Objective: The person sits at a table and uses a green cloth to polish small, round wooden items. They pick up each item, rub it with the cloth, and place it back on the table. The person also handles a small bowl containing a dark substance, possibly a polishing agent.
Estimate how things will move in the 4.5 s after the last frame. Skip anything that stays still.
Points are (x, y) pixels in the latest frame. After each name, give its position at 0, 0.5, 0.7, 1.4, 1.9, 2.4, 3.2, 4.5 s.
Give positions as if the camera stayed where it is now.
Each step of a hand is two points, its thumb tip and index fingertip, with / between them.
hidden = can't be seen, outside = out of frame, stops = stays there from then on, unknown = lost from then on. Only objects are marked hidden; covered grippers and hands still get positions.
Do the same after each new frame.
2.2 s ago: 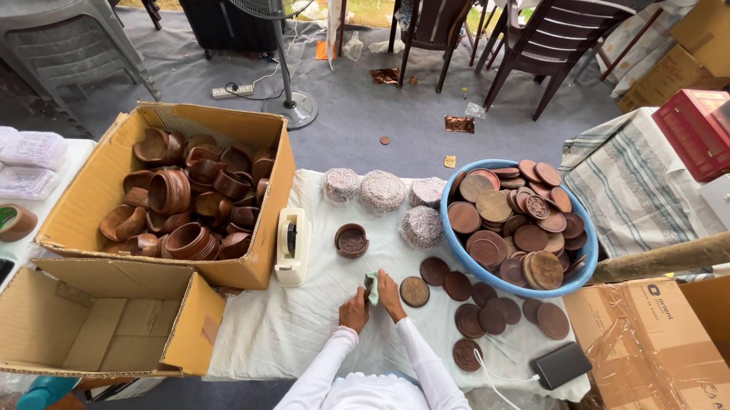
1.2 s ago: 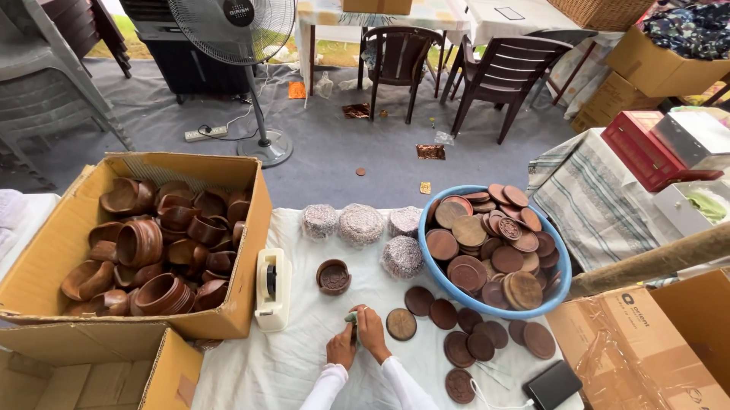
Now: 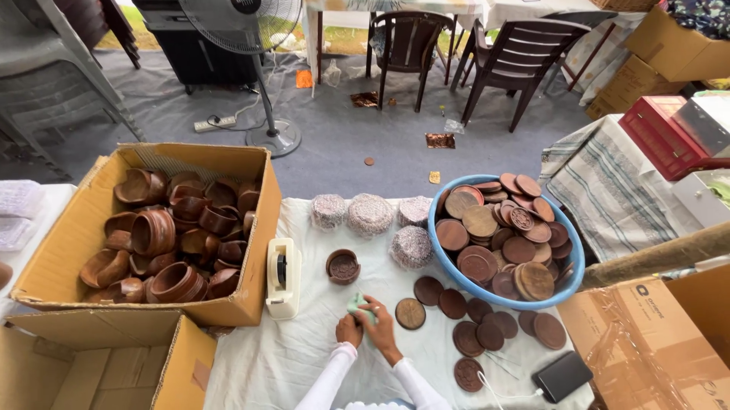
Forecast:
green polishing cloth: (358, 306) (350, 312) (361, 314) (369, 322) (355, 307) (354, 306) (350, 306) (360, 309)
right hand: (364, 305)/(364, 299) (347, 320)/(342, 315) (365, 298)/(364, 304) (370, 295)/(366, 301) (359, 303)/(356, 302) (350, 312)/(346, 305) (347, 314)/(345, 305) (365, 304)/(362, 307)

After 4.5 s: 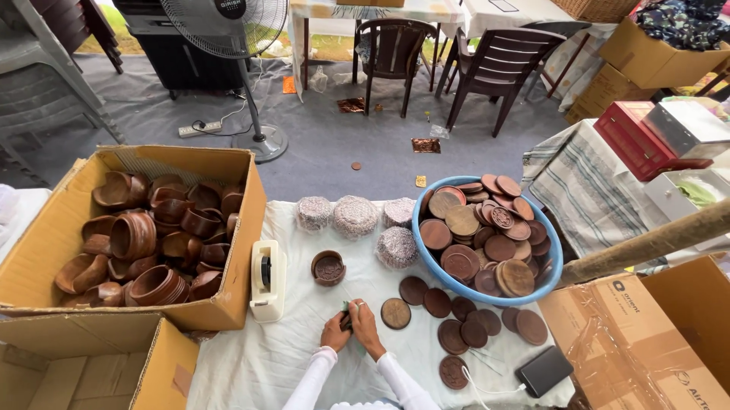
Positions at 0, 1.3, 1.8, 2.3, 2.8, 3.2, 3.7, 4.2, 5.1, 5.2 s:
green polishing cloth: (348, 307) (341, 306) (352, 333) (334, 303) (319, 308) (337, 322) (324, 320) (340, 308) (344, 320) (345, 320)
round dark wooden coaster: (346, 321) hidden (344, 312) (334, 317) (331, 315) (329, 313) (330, 327) (337, 317) stops
left hand: (351, 325)/(348, 311) (343, 319)/(341, 305) (342, 321)/(340, 312) (336, 319)/(332, 311) (331, 316)/(328, 307) (330, 321)/(321, 313) (334, 318)/(333, 321) (334, 326)/(335, 316) stops
right hand: (352, 302)/(350, 305) (344, 311)/(340, 302) (352, 298)/(347, 304) (339, 300)/(335, 298) (320, 315)/(318, 304) (341, 300)/(336, 298) (325, 320)/(326, 310) (343, 296)/(338, 299) (342, 290)/(340, 298) (348, 291)/(342, 301)

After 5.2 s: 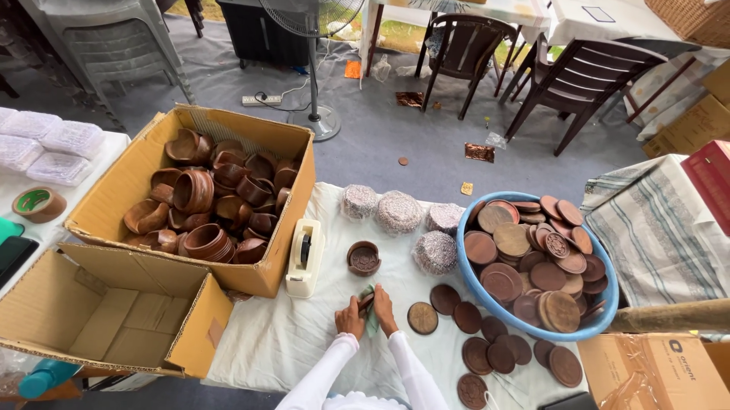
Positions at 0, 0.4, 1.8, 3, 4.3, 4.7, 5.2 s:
green polishing cloth: (370, 311) (356, 292) (362, 292) (366, 290) (357, 303) (367, 303) (367, 305)
round dark wooden coaster: (365, 302) hidden hidden (360, 309) stops
left hand: (359, 315)/(359, 301) (365, 303)/(360, 302) (359, 302)/(356, 304) (352, 294)/(371, 303) (341, 296)/(366, 297) stops
right hand: (377, 283)/(370, 291) (352, 296)/(349, 288) (361, 301)/(363, 287) (357, 299)/(367, 281) (350, 314)/(358, 290) (358, 312)/(366, 288) (359, 314)/(366, 291)

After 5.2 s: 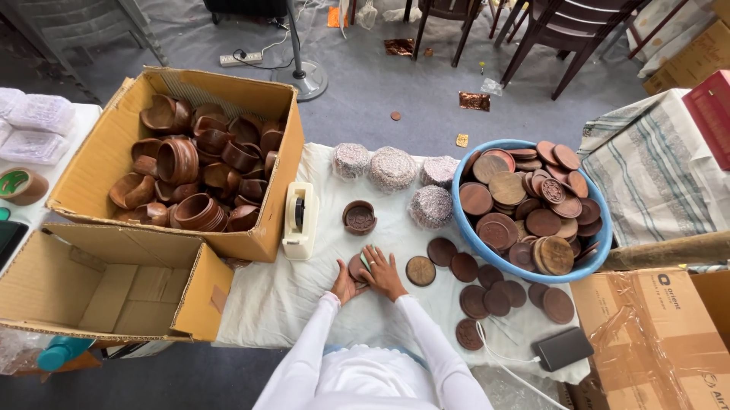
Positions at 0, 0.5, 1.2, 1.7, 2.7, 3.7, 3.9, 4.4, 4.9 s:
green polishing cloth: (365, 261) (363, 270) (354, 260) (349, 261) (360, 254) (363, 259) (375, 261) (360, 272) (361, 261)
left hand: (337, 256)/(364, 259) (335, 256)/(363, 257) (336, 256)/(362, 256) (331, 256)/(355, 255) (333, 258)/(362, 261) (349, 258)/(366, 259) (353, 260)/(368, 264) (357, 245)/(372, 256) (351, 245)/(369, 248)
right hand: (358, 270)/(363, 247) (359, 284)/(357, 258) (351, 274)/(344, 259) (346, 280)/(341, 261) (348, 263)/(357, 241) (361, 264)/(365, 247) (370, 258)/(373, 254) (356, 272)/(359, 263) (360, 267)/(360, 253)

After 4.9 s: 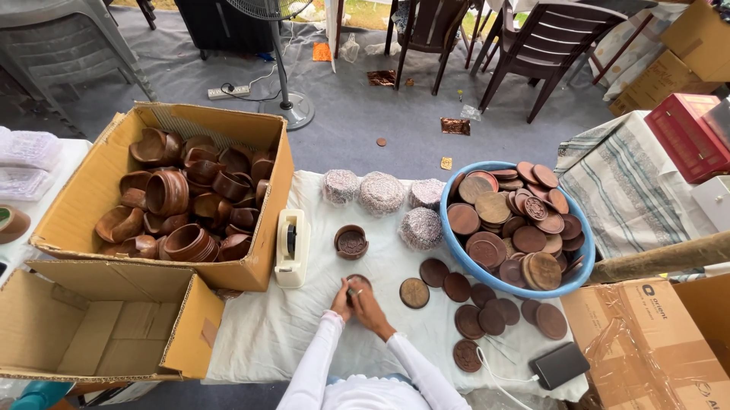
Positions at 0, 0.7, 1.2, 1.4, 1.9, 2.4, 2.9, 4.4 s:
left hand: (343, 273)/(361, 275) (335, 278)/(358, 276) (337, 282)/(347, 275) (339, 283)/(350, 279) (336, 280)/(350, 275) (350, 284)/(354, 276) (352, 289)/(349, 279) (354, 290)/(352, 280)
right hand: (353, 296)/(352, 281) (357, 302)/(345, 284) (346, 296)/(340, 283) (361, 302)/(353, 287) (352, 305)/(341, 288) (355, 295)/(347, 285) (364, 285)/(358, 275) (362, 290)/(354, 278)

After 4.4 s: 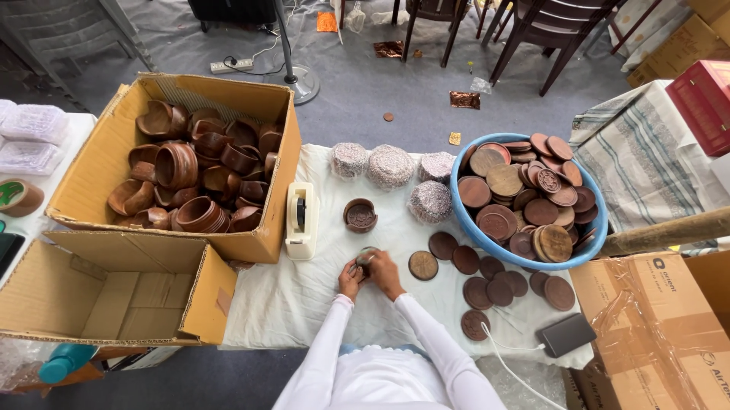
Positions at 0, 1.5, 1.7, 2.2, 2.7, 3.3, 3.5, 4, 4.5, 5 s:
round dark wooden coaster: (368, 261) hidden (367, 268) (359, 271) (363, 268) (361, 271) stops
left hand: (361, 264)/(359, 255) (363, 268)/(364, 262) (367, 269)/(367, 259) (362, 268)/(360, 263) (362, 274)/(353, 269) (361, 272)/(361, 266) (362, 276)/(356, 268) (357, 278)/(355, 267) (361, 272)/(358, 276) (360, 274)/(359, 265)
right hand: (369, 264)/(361, 253) (362, 262)/(356, 250) (380, 250)/(378, 244) (357, 260)/(351, 255) (383, 249)/(375, 248) (371, 254)/(366, 249) (380, 253)/(376, 250) (364, 257)/(360, 252) (359, 266)/(357, 255) (365, 259)/(362, 252)

